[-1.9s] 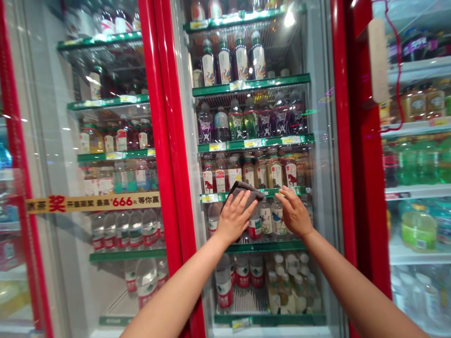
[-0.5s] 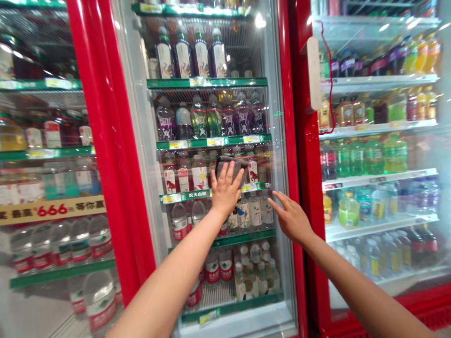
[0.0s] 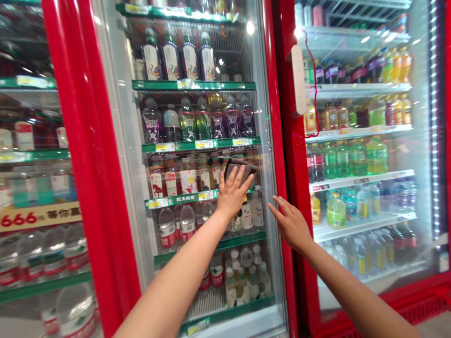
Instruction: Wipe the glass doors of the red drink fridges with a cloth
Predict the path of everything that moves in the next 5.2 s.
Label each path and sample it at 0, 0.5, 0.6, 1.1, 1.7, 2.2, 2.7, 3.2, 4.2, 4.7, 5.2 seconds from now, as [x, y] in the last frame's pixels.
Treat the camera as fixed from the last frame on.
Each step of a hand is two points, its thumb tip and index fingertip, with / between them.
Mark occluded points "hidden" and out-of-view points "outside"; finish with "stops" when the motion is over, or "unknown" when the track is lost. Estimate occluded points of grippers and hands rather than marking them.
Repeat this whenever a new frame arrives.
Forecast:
gray cloth with yellow tag: [240, 174] [265, 183] [272, 186] [277, 186] [281, 217] [272, 211] [256, 225] [233, 226] [198, 234] [185, 241] [163, 245]
left hand: [246, 194]/[254, 179] [268, 200]/[278, 187] [273, 204]/[284, 193] [281, 205]/[290, 195] [283, 229]/[292, 223] [271, 225]/[281, 215] [256, 237]/[266, 227] [233, 241]/[243, 228] [202, 251]/[207, 233] [189, 258]/[193, 238] [174, 256]/[170, 236]
right hand: [282, 217]/[268, 205] [296, 211]/[284, 195] [298, 212]/[285, 196] [308, 221]/[292, 206] [307, 229]/[293, 215] [299, 232]/[285, 220] [286, 234]/[273, 218] [272, 236]/[258, 219] [243, 249]/[227, 232] [230, 245]/[213, 235] [206, 241]/[189, 233]

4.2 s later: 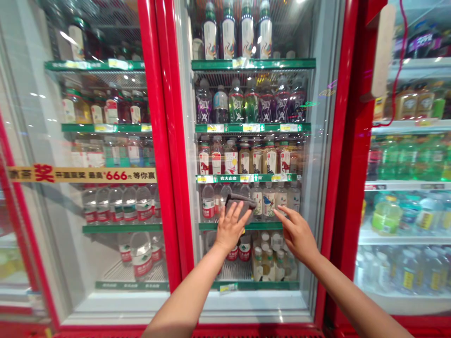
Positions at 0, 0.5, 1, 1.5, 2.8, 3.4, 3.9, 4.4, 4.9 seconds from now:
gray cloth with yellow tag: [240, 207] [228, 211] [211, 211] [199, 208] [181, 223] [185, 242] [203, 231] [217, 227] [224, 231]
left hand: [241, 223]/[250, 207] [230, 226]/[237, 210] [219, 222]/[219, 204] [212, 213]/[201, 199] [194, 232]/[192, 213] [191, 255]/[195, 236] [207, 248]/[209, 228] [223, 240]/[222, 221] [225, 244]/[232, 230]
right hand: [286, 227]/[273, 209] [272, 222]/[258, 209] [248, 215]/[236, 204] [247, 217]/[237, 205] [246, 220]/[239, 206] [247, 219]/[239, 206] stops

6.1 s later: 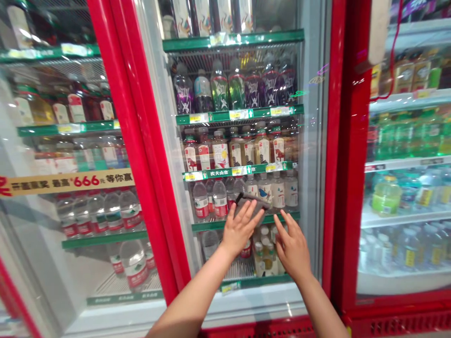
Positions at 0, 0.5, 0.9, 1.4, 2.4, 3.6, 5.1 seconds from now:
gray cloth with yellow tag: [252, 207] [265, 205] [284, 211] [298, 205] [326, 192] [319, 233] [258, 239]
left hand: [250, 225]/[260, 211] [266, 221]/[279, 210] [282, 224]/[297, 215] [299, 219]/[313, 211] [325, 210]/[340, 203] [318, 244]/[330, 239] [258, 252]/[269, 243]
right hand: [281, 237]/[274, 216] [302, 239]/[299, 217] [313, 243]/[309, 219] [323, 243]/[323, 220] [346, 249]/[345, 223] [354, 266]/[345, 239] [285, 260]/[274, 235]

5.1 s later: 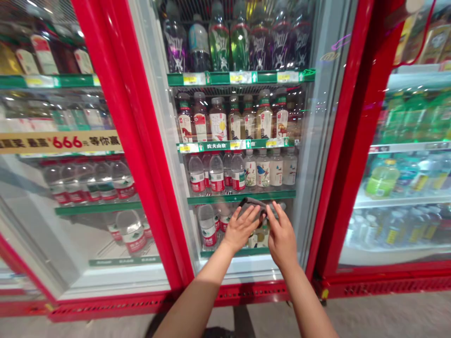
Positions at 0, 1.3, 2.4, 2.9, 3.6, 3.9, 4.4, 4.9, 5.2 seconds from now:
gray cloth with yellow tag: [252, 212] [191, 220] [197, 233] [167, 212] [176, 246] [172, 232] [170, 229] [198, 247] [197, 236]
left hand: [251, 224]/[262, 216] [206, 222]/[192, 210] [198, 251]/[201, 233] [180, 227]/[177, 208] [186, 252]/[185, 234] [184, 246]/[183, 229] [185, 239]/[181, 221] [209, 246]/[198, 236] [207, 243]/[195, 233]
right hand: [276, 230]/[268, 206] [261, 235]/[249, 217] [243, 239]/[226, 223] [239, 239]/[226, 223] [240, 240]/[228, 224] [238, 238]/[228, 225] [242, 240]/[230, 227] [247, 250]/[235, 237] [254, 249]/[245, 235]

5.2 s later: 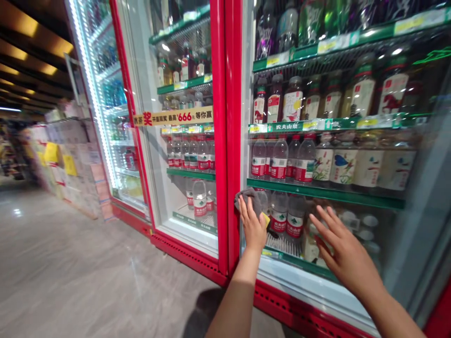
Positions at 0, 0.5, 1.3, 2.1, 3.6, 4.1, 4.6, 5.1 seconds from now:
gray cloth with yellow tag: [251, 206] [261, 201] [258, 200] [318, 208] [345, 222] [370, 228] [390, 230] outside
left hand: [258, 217]/[249, 201] [270, 214]/[266, 196] [274, 212]/[266, 196] [324, 229]/[331, 211] [305, 240]/[310, 213] [321, 247]/[334, 219] [335, 256]/[355, 230] [333, 250]/[355, 229]
right hand: [317, 239]/[307, 217] [332, 249]/[316, 229] [360, 246]/[344, 227] [385, 245]/[371, 225] [339, 238]/[324, 220] [366, 245]/[349, 223] [390, 253]/[366, 225] [440, 263]/outside

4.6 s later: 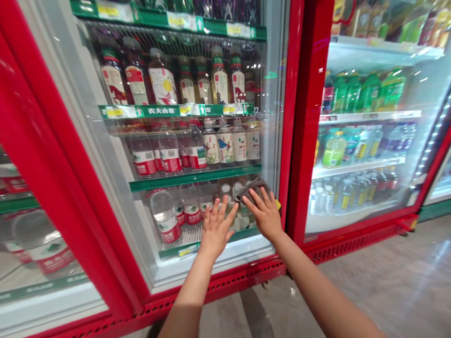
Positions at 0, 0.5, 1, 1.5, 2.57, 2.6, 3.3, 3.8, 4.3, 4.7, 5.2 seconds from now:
gray cloth with yellow tag: [256, 195] [283, 189] [284, 184] [277, 187] [251, 206] [248, 209] [244, 226] [232, 232] [214, 238] [188, 228] [177, 247]
left hand: [233, 232]/[237, 205] [232, 227]/[238, 204] [233, 227]/[238, 204] [233, 228]/[238, 205] [217, 236]/[215, 210] [215, 236]/[213, 210] [202, 242]/[200, 215] [195, 244]/[192, 221] [171, 248]/[166, 229] [169, 250]/[163, 234] [126, 264]/[123, 246]
right hand: [259, 211]/[244, 198] [278, 204]/[278, 187] [278, 199]/[280, 183] [268, 204]/[268, 187] [245, 223]/[235, 210] [243, 226]/[231, 216] [241, 237]/[226, 235] [229, 245]/[212, 244] [215, 250]/[194, 249] [191, 245]/[169, 242] [174, 262]/[157, 262]

